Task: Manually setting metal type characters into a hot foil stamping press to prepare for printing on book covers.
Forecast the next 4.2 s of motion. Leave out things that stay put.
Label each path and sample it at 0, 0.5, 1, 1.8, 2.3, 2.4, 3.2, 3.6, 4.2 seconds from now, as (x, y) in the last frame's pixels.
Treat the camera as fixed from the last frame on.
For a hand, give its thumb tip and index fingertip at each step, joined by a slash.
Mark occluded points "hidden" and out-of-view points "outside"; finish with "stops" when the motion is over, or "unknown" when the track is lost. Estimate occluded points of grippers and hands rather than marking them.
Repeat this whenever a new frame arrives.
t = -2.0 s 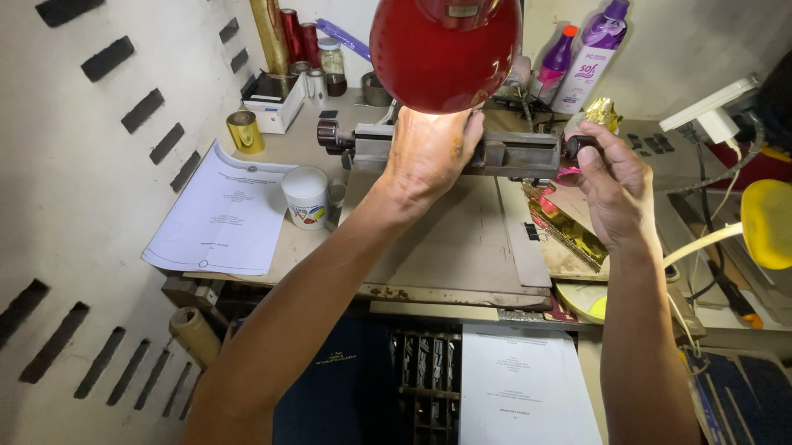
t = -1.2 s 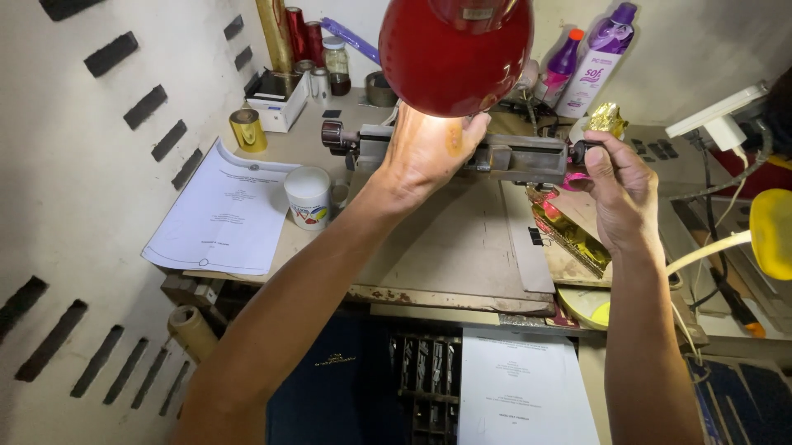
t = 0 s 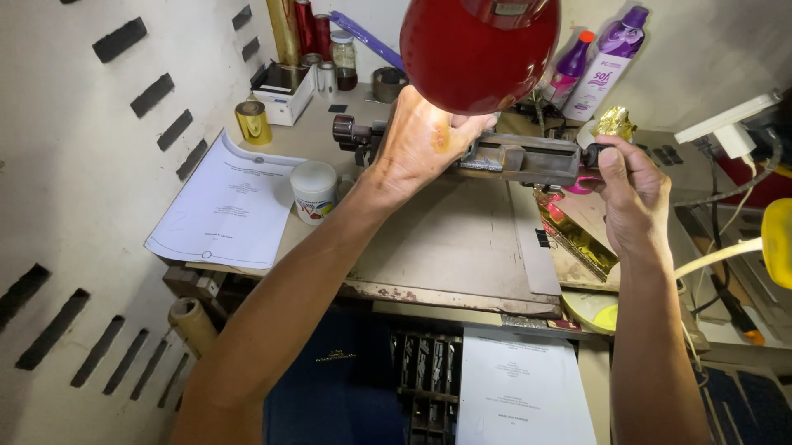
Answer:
left hand: (493, 111)/(477, 121) (503, 116)/(496, 109) (494, 97)/(492, 103) (462, 107)/(440, 129) (319, 290)/(326, 282) (328, 285)/(333, 280) (352, 99)/(356, 120) (344, 95)/(355, 128) (341, 95)/(356, 130)
right hand: (606, 154)/(595, 139) (607, 150)/(594, 143) (608, 150)/(596, 144) (611, 146)/(605, 163) (617, 145)/(598, 156) (616, 143)/(604, 153) (560, 162)/(544, 161) (540, 172)/(539, 171) (541, 177)/(540, 174)

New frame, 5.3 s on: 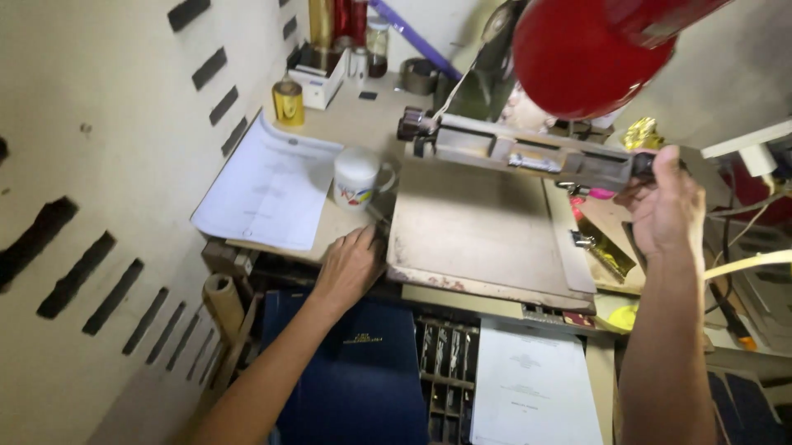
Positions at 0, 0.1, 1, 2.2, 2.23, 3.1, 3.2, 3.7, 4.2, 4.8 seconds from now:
left hand: (382, 264)/(377, 250) (376, 258)/(382, 238) (547, 104)/(544, 118) (538, 91)/(545, 91) (539, 90)/(545, 90) (568, 92)/(554, 87) (544, 94)/(544, 85) (516, 109)/(527, 116) (517, 120)/(529, 122) (535, 88)/(555, 90)
right hand: (669, 150)/(639, 157) (660, 153)/(641, 160) (653, 172)/(649, 150) (651, 169)/(646, 149) (650, 169)/(646, 149) (651, 169)/(648, 150) (651, 170)/(648, 150) (648, 170)/(646, 151) (652, 164)/(645, 154) (652, 165)/(639, 151)

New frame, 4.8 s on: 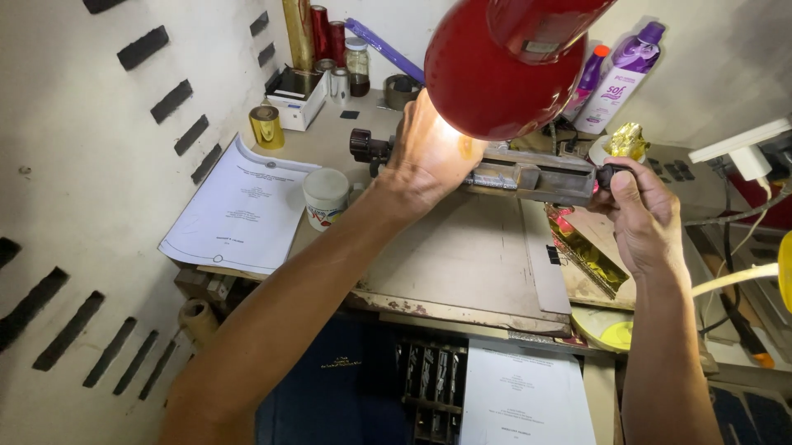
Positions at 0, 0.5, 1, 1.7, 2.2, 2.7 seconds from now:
left hand: (478, 106)/(497, 108) (470, 129)/(473, 143) (472, 128)/(481, 137) (473, 134)/(490, 134) (463, 127)/(452, 160) (341, 264)/(350, 251)
right hand: (617, 178)/(606, 164) (615, 179)/(607, 166) (616, 177)/(606, 164) (618, 174)/(607, 162) (622, 170)/(620, 177) (628, 168)/(621, 181)

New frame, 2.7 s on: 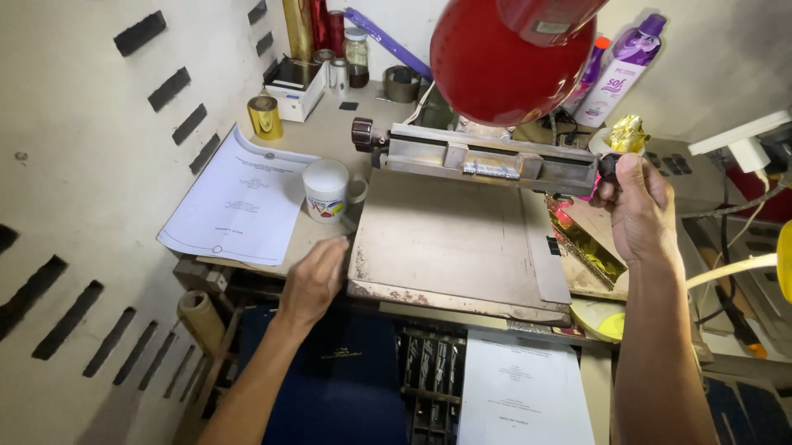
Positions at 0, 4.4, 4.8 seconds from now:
metal type holder with black end knobs: (490, 159) (465, 186) (466, 176)
left hand: (339, 255)/(348, 242) (366, 154)/(368, 175) (363, 143)/(373, 172)

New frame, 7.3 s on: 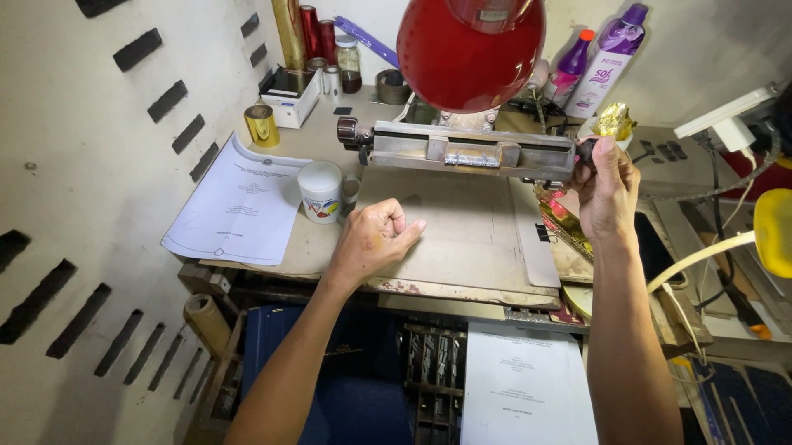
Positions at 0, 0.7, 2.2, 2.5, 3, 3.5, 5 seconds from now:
metal type holder with black end knobs: (473, 151) (472, 152) (472, 152) (472, 152) (474, 151) (475, 152) (461, 175)
left hand: (419, 225)/(397, 236) (420, 226)/(397, 238) (420, 226)/(396, 238) (419, 227)/(397, 238) (419, 229)/(396, 238) (420, 227)/(396, 239) (343, 140)/(359, 160)
right hand: (608, 140)/(579, 145) (607, 139)/(579, 145) (607, 142)/(579, 146) (607, 144)/(580, 150) (608, 143)/(580, 149) (611, 143)/(582, 152) (601, 160)/(577, 167)

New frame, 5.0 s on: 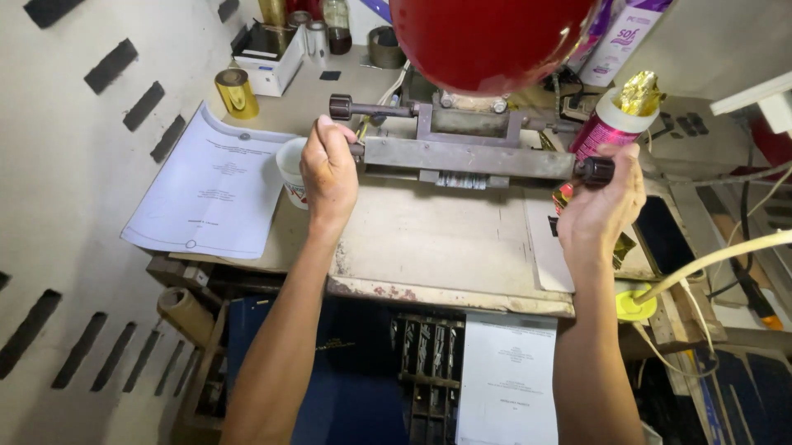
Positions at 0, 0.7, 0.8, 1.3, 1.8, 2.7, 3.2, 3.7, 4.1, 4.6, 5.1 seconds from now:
metal type holder with black end knobs: (468, 162) (468, 163) (467, 164) (465, 165) (464, 163) (485, 132) (518, 120) (488, 133) (480, 134) (485, 140) (491, 139)
folding magnifier with grey cover: hidden hidden hidden hidden hidden hidden hidden hidden (311, 174) (406, 112) (475, 131)
left hand: (328, 119)/(347, 142) (324, 123)/(352, 148) (325, 124)/(352, 148) (330, 132)/(351, 147) (332, 136)/(353, 146) (333, 77)/(333, 120) (339, 222)/(347, 215) (347, 217)/(351, 197) (331, 181)/(318, 178) (394, 42)/(406, 80) (507, 57)/(514, 30)
right hand: (633, 147)/(603, 154) (639, 151)/(614, 161) (637, 150)/(611, 161) (633, 151)/(607, 162) (623, 149)/(601, 162) (641, 112)/(621, 120) (650, 113)/(632, 116) (643, 118)/(618, 118) (646, 121)/(615, 119) (648, 126)/(619, 127) (645, 128)/(614, 130)

